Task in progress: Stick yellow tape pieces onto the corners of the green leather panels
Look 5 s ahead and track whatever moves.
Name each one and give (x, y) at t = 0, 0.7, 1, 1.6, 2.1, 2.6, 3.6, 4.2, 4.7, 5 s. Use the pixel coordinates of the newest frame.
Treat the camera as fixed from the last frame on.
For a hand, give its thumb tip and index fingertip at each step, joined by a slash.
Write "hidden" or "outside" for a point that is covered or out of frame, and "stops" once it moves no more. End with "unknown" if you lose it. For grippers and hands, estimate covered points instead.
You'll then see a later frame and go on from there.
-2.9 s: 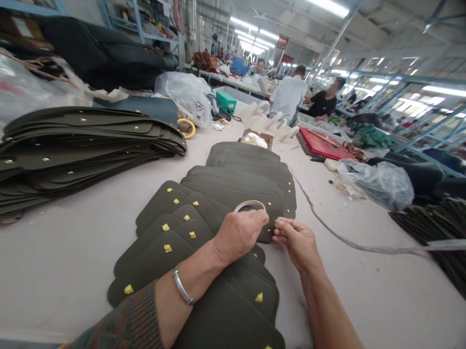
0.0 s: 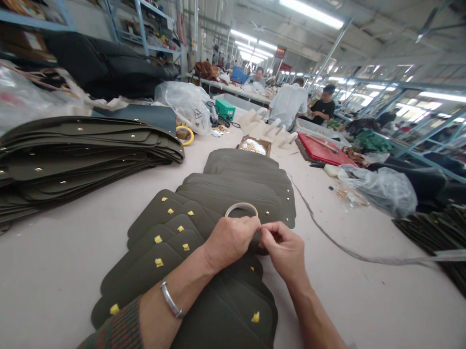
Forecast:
thin yellow tape roll: (241, 213) (235, 207) (234, 208) (231, 208) (236, 207) (242, 215) (235, 208) (233, 208) (233, 213) (241, 212)
yellow tape piece: (260, 226) (265, 214) (265, 214) hidden hidden hidden (261, 258) stops
yellow tape piece: hidden hidden hidden hidden hidden (259, 225) (262, 224) (262, 223) (260, 215) hidden
left hand: (256, 229)/(255, 234) (246, 224)/(249, 226) (245, 224)/(247, 226) (247, 220)/(247, 223) (250, 221)/(255, 219) (256, 232)/(263, 217) (248, 224)/(249, 226) (246, 222)/(248, 223) (248, 227)/(249, 229) (255, 228)/(262, 224)
right hand: (263, 229)/(260, 232) (267, 214)/(265, 216) (269, 214)/(272, 210) (267, 215)/(264, 216) (263, 237)/(264, 240) (266, 231)/(259, 230) (265, 225)/(263, 227) (266, 226)/(265, 227) (263, 216)/(262, 218) (269, 226)/(265, 221)

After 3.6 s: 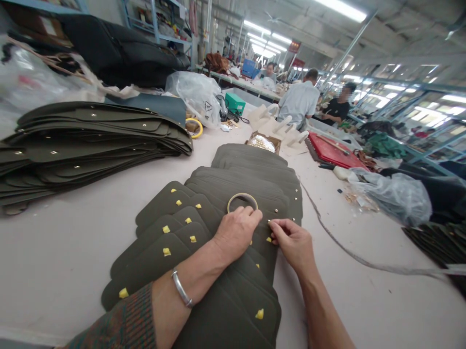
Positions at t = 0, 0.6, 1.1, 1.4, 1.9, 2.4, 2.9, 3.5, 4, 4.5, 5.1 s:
thin yellow tape roll: (242, 205) (240, 204) (240, 209) (249, 209) (254, 213) (254, 215) (245, 218) (243, 216) (243, 217) (245, 201) (252, 209)
yellow tape piece: (269, 222) (269, 222) (267, 213) hidden hidden hidden hidden hidden hidden hidden hidden
left hand: (255, 221)/(256, 223) (253, 219)/(255, 220) (255, 224)/(255, 226) (263, 226)/(270, 223) (264, 233)/(270, 227) (267, 231)/(266, 233) (260, 235)/(261, 236) (258, 236)/(260, 235) (259, 235)/(260, 234) (257, 219)/(260, 219) (260, 229)/(270, 224)
right hand: (272, 224)/(269, 225) (273, 225)/(272, 225) (270, 214)/(269, 217) (278, 225)/(273, 219) (273, 234)/(266, 236) (275, 226)/(275, 229) (274, 237)/(271, 238) (267, 243)/(263, 237) (267, 244)/(262, 246) (283, 230)/(279, 223) (285, 230)/(280, 223)

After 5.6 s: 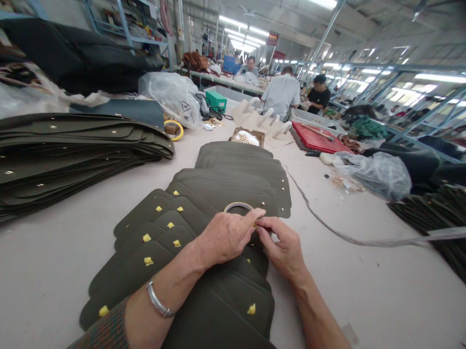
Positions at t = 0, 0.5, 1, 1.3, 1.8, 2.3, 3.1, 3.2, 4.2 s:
left hand: (252, 229)/(263, 212) (256, 226)/(254, 231) (246, 227)/(248, 230) (247, 227)/(249, 230) (247, 227)/(248, 229) (247, 228)/(248, 230) (250, 226)/(252, 230) stops
right hand: (262, 229)/(256, 226) (263, 225)/(260, 228) (265, 232)/(263, 234) (263, 233)/(259, 235) (268, 236)/(265, 236) (263, 228)/(261, 230) (264, 242)/(258, 245) (265, 246)/(259, 251) (263, 230)/(259, 232)

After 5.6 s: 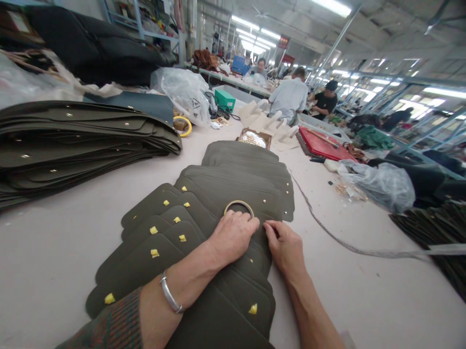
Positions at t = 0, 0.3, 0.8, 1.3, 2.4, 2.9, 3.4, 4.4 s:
thin yellow tape roll: (239, 211) (234, 205) (240, 202) (238, 198) (235, 184) (109, 177) (99, 207) (99, 207)
stack of green leather panels: (195, 275) (195, 275) (195, 275) (194, 270) (179, 278) (217, 291) (252, 309) (256, 306)
left hand: (252, 228)/(252, 232) (251, 220)/(252, 223) (255, 216)/(260, 211) (253, 212)/(260, 207) (254, 205)/(262, 193) (102, 187)/(104, 167) (189, 240)/(172, 178) (193, 273)/(183, 255)
right hand: (268, 226)/(264, 226) (265, 235)/(262, 238) (275, 227)/(267, 223) (247, 225)/(244, 231) (194, 302)/(197, 264) (245, 289)/(230, 245) (280, 286)/(262, 251) (286, 283)/(274, 245)

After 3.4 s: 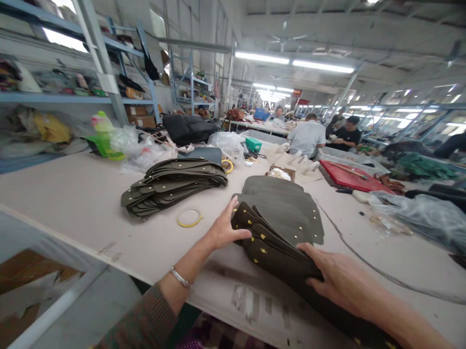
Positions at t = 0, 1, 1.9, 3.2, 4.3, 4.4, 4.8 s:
stack of green leather panels: (295, 269) (297, 272) (297, 265) (313, 270) (307, 267) stops
left hand: (249, 237)/(237, 199) (255, 254)/(249, 242) (265, 257)/(252, 218) (300, 266)/(323, 250) (299, 264)/(330, 259) stops
right hand: (313, 277)/(297, 252) (319, 280)/(306, 252) (320, 286)/(302, 252) (424, 336)/(400, 299) (399, 310)/(385, 287) (404, 309)/(385, 286) (399, 307)/(384, 299)

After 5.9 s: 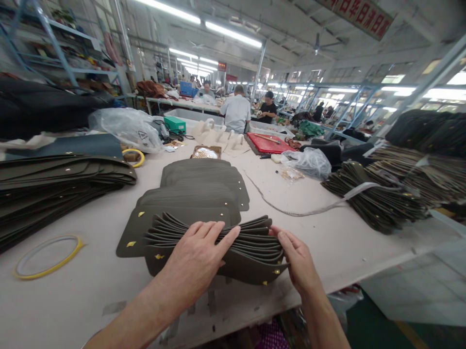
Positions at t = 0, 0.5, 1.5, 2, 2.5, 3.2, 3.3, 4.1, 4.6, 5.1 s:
stack of green leather panels: (216, 250) (218, 252) (219, 261) (218, 258) (219, 261) (217, 260) (215, 257) (278, 266) (362, 254) (362, 219)
single green leather panel: hidden (253, 232) (252, 238) (272, 222) (296, 205) (235, 244) hidden hidden hidden hidden
left hand: (220, 256)/(238, 229) (222, 253)/(241, 235) (226, 255)/(233, 249) (223, 255)/(235, 242) (223, 258)/(230, 246) (220, 259)/(229, 250) (220, 256)/(230, 244) (215, 251)/(209, 204) (317, 252)/(304, 228) (340, 200)/(331, 199)
right hand: (278, 233)/(270, 228) (277, 239)/(271, 241) (268, 246)/(266, 243) unknown

